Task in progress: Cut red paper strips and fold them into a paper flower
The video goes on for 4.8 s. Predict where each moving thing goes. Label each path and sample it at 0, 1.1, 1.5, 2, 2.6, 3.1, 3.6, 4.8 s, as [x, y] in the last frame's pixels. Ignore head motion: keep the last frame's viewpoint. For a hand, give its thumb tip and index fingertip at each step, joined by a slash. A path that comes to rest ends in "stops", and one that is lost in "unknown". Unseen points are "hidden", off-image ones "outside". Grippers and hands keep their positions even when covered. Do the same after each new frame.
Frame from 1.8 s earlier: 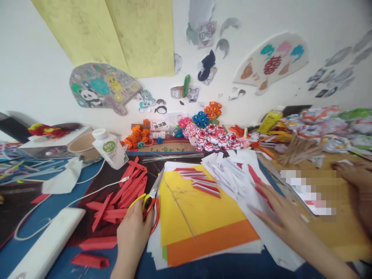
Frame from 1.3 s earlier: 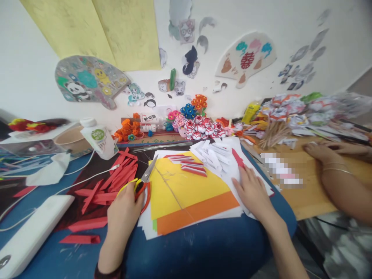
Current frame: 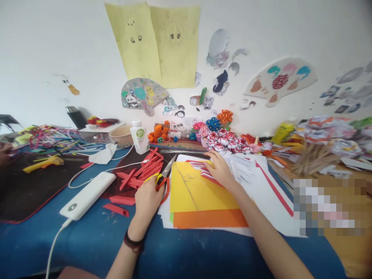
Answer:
yellow and red handled scissors: [164, 175] [179, 150] [183, 144] stops
long thin wire: [188, 188] [188, 188] [188, 188] [188, 188] [188, 185] [184, 179] [184, 175] [182, 162]
left hand: [162, 182]/[160, 178] [182, 139]/[180, 136] [187, 141]/[185, 138] [179, 155]/[186, 156] [169, 159]/[174, 161] [165, 154]/[170, 154] [164, 156]/[167, 154] [161, 150]/[165, 155]
right hand: [206, 162]/[206, 155] [205, 170]/[202, 164] [204, 170]/[202, 165] [206, 167]/[204, 165] [194, 193]/[195, 194] [197, 192]/[196, 194] [195, 184]/[197, 186] [202, 168]/[202, 167]

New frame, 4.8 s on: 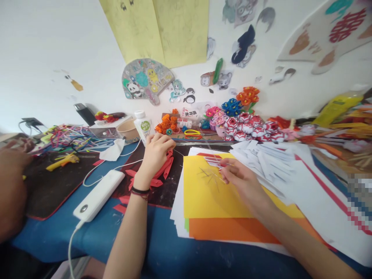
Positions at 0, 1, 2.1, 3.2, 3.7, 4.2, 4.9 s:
long thin wire: [195, 159] [219, 143] [223, 147] hidden hidden hidden hidden
left hand: [169, 145]/[174, 149] [181, 137]/[185, 136] [199, 143]/[202, 143] [198, 159]/[198, 162] [193, 157]/[194, 160] [195, 157]/[198, 157] [203, 160]/[206, 160]
right hand: [222, 167]/[221, 164] [266, 148]/[267, 147] [253, 159]/[249, 159] [225, 174]/[214, 168] [229, 168]/[223, 160] [237, 176]/[237, 163] [238, 175]/[239, 176]

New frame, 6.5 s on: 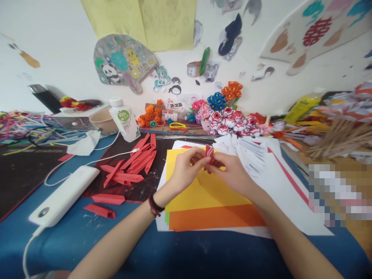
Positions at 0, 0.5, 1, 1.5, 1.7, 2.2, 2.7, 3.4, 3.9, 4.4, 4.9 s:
red and white folded paper stack: [209, 155] [197, 149] [191, 147] [191, 147] [192, 142] [194, 145] [199, 151] [208, 155] [209, 156] [211, 155] [215, 160]
red and white folded paper stack: [212, 157] [218, 153] [212, 167] [214, 167] [213, 168] [215, 167] [218, 167] [219, 167] [218, 168] [218, 169] [217, 171]
left hand: [212, 158]/[210, 157] [201, 146]/[197, 150] [194, 142]/[190, 147] [193, 142]/[190, 146] [194, 143]/[191, 147] [193, 146]/[192, 157] [196, 153]/[196, 154] [205, 156]/[207, 157] [204, 154]/[206, 155] [199, 153]/[205, 153] [203, 162]/[209, 163]
right hand: [206, 164]/[205, 167] [215, 158]/[214, 161] [213, 170]/[211, 167] [214, 168]/[210, 164] [212, 167]/[210, 164] [213, 167]/[209, 163] [213, 167]/[211, 163] [214, 168]/[216, 169] [215, 168]/[216, 170] [214, 168]/[217, 170] [215, 170]/[216, 165]

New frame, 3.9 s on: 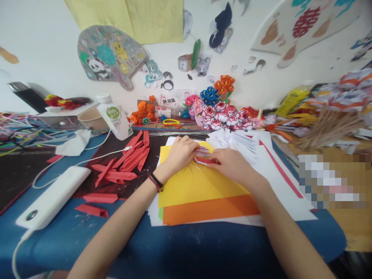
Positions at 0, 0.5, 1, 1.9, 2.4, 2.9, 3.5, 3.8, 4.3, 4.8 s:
red and white folded paper stack: [202, 151] [202, 149] [207, 154] [199, 142] [196, 146] [194, 147] [195, 145] [197, 145] [202, 151] [202, 151]
left hand: [197, 149]/[199, 150] [190, 148]/[196, 148] [194, 157]/[200, 158] [192, 144]/[191, 132] [182, 136]/[190, 140] [179, 135]/[185, 140] [181, 136]/[187, 140] [184, 138]/[190, 143] [195, 153]/[194, 150] [196, 155]/[195, 156]
right hand: [208, 163]/[209, 165] [206, 162]/[210, 165] [208, 164]/[209, 160] [211, 148]/[210, 151] [207, 151]/[207, 160] [206, 155]/[195, 148] [208, 150]/[203, 145] [210, 146]/[207, 144] [201, 153]/[199, 153] [210, 148]/[194, 142]

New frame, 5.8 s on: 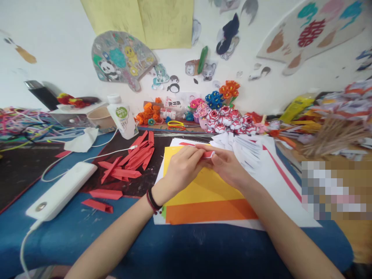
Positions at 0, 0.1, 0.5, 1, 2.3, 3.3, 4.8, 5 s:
red and white folded paper stack: [208, 154] [205, 152] [201, 150] [208, 153] [198, 154] [198, 157] stops
left hand: [206, 157]/[204, 158] [205, 155]/[204, 156] [202, 153]/[201, 156] [211, 157]/[207, 166] [207, 150]/[198, 164] [206, 150]/[206, 163] [205, 152]/[205, 165] [206, 153]/[205, 166]
right hand: [212, 155]/[196, 147] [211, 154]/[197, 146] [203, 156]/[199, 147] [212, 148]/[210, 153] [197, 163]/[201, 139] [192, 170]/[200, 143] [191, 178]/[196, 145] [197, 169]/[198, 141]

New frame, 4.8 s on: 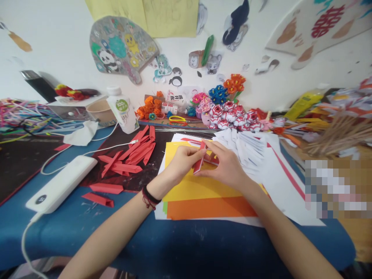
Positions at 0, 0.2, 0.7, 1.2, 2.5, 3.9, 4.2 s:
red and white folded paper stack: [199, 157] [200, 155] [213, 151] [196, 140] [195, 136] [203, 151] [203, 152]
red and white folded paper stack: [212, 160] [212, 160] [212, 160] [213, 160] [206, 146] [213, 150] [213, 151]
left hand: [209, 147]/[209, 161] [210, 148]/[209, 162] [210, 156]/[208, 163] [193, 144]/[192, 150] [206, 143]/[201, 144] [203, 155]/[212, 143] [211, 155]/[210, 152]
right hand: [194, 174]/[199, 140] [201, 165]/[202, 136] [216, 146]/[219, 149] [215, 159]/[215, 157] [204, 151]/[202, 153] [210, 152]/[210, 159] [211, 153]/[207, 159]

